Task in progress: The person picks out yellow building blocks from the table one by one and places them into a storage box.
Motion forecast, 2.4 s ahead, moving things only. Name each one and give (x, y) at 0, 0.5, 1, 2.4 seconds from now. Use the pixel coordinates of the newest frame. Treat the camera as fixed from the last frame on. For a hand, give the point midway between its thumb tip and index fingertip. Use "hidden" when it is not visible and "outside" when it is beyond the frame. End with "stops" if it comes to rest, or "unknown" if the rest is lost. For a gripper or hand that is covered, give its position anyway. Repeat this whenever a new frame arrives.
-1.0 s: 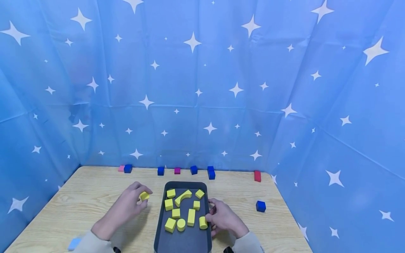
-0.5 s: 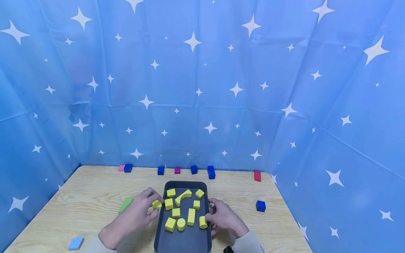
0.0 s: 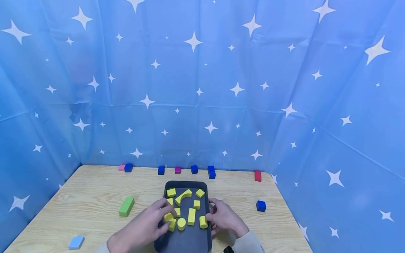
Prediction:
small yellow block: (168, 217) (174, 230) (176, 234) (176, 238)
left hand: (178, 223) (184, 236) (186, 242) (184, 232)

